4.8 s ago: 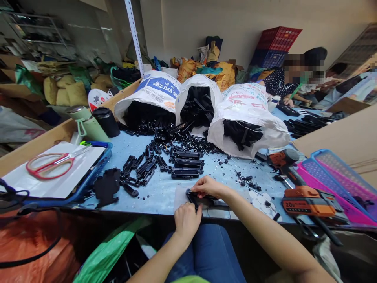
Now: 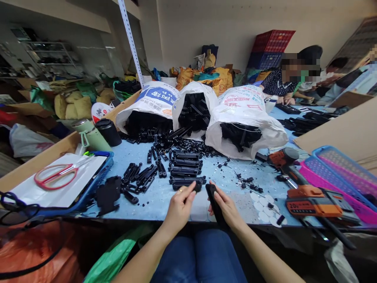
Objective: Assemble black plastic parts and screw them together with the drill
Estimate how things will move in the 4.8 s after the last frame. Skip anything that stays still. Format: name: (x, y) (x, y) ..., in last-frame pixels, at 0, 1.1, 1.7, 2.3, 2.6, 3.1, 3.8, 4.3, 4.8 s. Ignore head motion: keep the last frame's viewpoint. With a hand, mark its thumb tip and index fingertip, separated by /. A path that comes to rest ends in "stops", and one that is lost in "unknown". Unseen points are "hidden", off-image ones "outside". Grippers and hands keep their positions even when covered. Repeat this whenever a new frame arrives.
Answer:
black plastic folding assembly: (216, 204) (199, 204) (197, 205) (196, 203) (188, 205) (193, 204) (192, 207) (204, 204) (202, 203)
black plastic forked arm: hidden hidden hidden (250, 160) (226, 203) (223, 216) (222, 211) (233, 213) (233, 213)
left hand: (193, 192)/(196, 181) (195, 204)/(206, 198) (191, 204)/(200, 197) (197, 203)/(201, 192) (204, 199)/(211, 193) (205, 205)/(208, 198) (217, 218)/(212, 201) (219, 166)/(223, 166) (182, 195)/(187, 196)
right hand: (212, 196)/(208, 184) (227, 149)/(230, 144) (243, 148)/(244, 147) (244, 162)/(244, 160) (248, 202)/(228, 190) (222, 219)/(224, 215) (219, 214)/(223, 210) (231, 172)/(230, 169) (224, 182)/(222, 181)

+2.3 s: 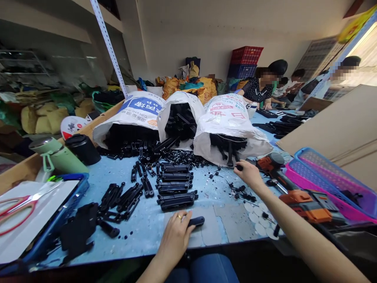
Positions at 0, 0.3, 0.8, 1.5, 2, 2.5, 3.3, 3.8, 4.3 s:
black plastic folding assembly: (190, 223) (181, 228) (187, 224) (185, 229) (199, 223) (196, 222) (198, 221) (208, 226) outside
black plastic forked arm: (240, 167) (222, 223) (220, 235) (218, 229) (230, 229) (230, 229) (225, 229) (229, 229) hidden
left hand: (190, 225)/(193, 211) (197, 221)/(205, 212) (199, 227)/(202, 217) (213, 241)/(206, 220) (211, 176)/(214, 177) (172, 219)/(178, 218) (181, 221)/(186, 216) (209, 244)/(206, 217) (202, 262)/(203, 267)
right hand: (235, 169)/(235, 167) (244, 224)/(221, 208) (219, 242)/(221, 235) (215, 235)/(219, 229) (224, 182)/(222, 179) (217, 196)/(215, 194) (216, 220)/(213, 221) (221, 238)/(214, 218) (242, 277)/(231, 271)

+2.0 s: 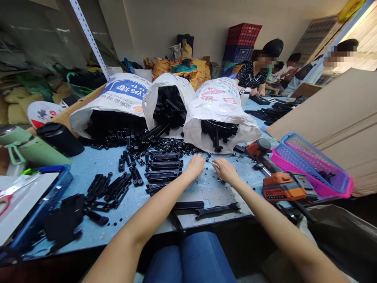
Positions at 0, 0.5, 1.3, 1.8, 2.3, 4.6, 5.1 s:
orange and black cordless drill: (272, 167) (272, 167) (272, 167) (272, 167) (272, 167) (237, 152) (166, 141)
black plastic folding assembly: (187, 207) (185, 206) (187, 205) (197, 209) (202, 258) hidden hidden
left hand: (200, 164)/(204, 164) (160, 205)/(166, 204) (169, 207)/(174, 202) (196, 225)/(193, 202) (183, 244)/(187, 247) unknown
right hand: (213, 168)/(212, 166) (205, 182)/(203, 180) (202, 204)/(200, 205) (207, 219)/(201, 202) (220, 253)/(213, 247) (219, 153)/(213, 145) (158, 152)/(159, 150)

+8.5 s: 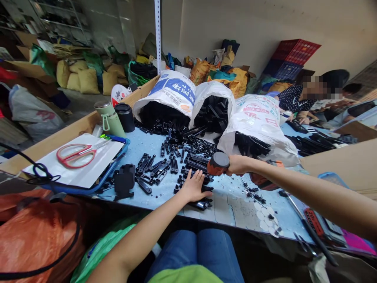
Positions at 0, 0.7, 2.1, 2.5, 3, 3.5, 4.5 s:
orange and black cordless drill: (240, 168) (240, 182) (297, 197) stops
batch of black plastic assemblies: (196, 179) (196, 179) (196, 179) (197, 182) (200, 209) outside hidden
left hand: (211, 191)/(205, 173) (209, 209)/(205, 185) (183, 194)/(182, 194) (190, 204)/(189, 207) (195, 208)/(191, 202) unknown
right hand: (229, 175)/(227, 173) (229, 192)/(230, 191) (248, 166)/(250, 165) (205, 165)/(201, 154) (202, 200)/(197, 185) (111, 278)/(122, 262) (187, 154)/(186, 152)

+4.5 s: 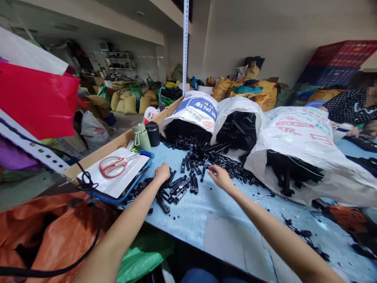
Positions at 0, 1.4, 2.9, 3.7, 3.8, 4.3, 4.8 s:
black plastic folding assembly: hidden (239, 233) (217, 233) (216, 237) (223, 230) (227, 232) (226, 231)
black plastic forked arm: hidden hidden (271, 229) (253, 254) (258, 250) (267, 258) (267, 258)
left hand: (171, 168)/(169, 166) (227, 230)/(230, 216) (236, 241)/(240, 235) (250, 271)/(241, 241) (249, 240)/(245, 217) (232, 185)/(233, 185) (214, 218)/(211, 214)
right hand: (209, 173)/(207, 170) (237, 228)/(228, 211) (278, 232)/(279, 228) (256, 258)/(260, 255) (259, 257)/(261, 252) (285, 211)/(282, 205) (270, 204)/(272, 201)

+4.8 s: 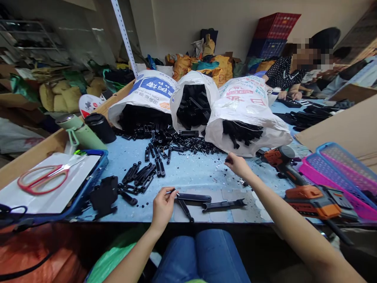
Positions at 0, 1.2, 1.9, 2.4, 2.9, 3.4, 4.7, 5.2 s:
black plastic folding assembly: (193, 198) (195, 199) (194, 202) (193, 204) (212, 209) (215, 237) (181, 165) (181, 165)
flat black plastic bar: hidden hidden hidden hidden hidden hidden (199, 185) (211, 197)
short black plastic link: hidden hidden hidden hidden hidden hidden (173, 180) (186, 195)
left hand: (176, 191)/(175, 189) (177, 199)/(184, 192) (185, 211)/(181, 212) (182, 212)/(181, 214) (205, 204)/(195, 201) (196, 248)/(213, 214) (172, 182)/(175, 176) (187, 197)/(191, 188)
right hand: (226, 164)/(227, 161) (214, 210)/(207, 198) (180, 207)/(174, 193) (181, 202)/(175, 194) (224, 211)/(233, 209) (212, 194)/(205, 183) (200, 192)/(199, 175) (214, 204)/(208, 191)

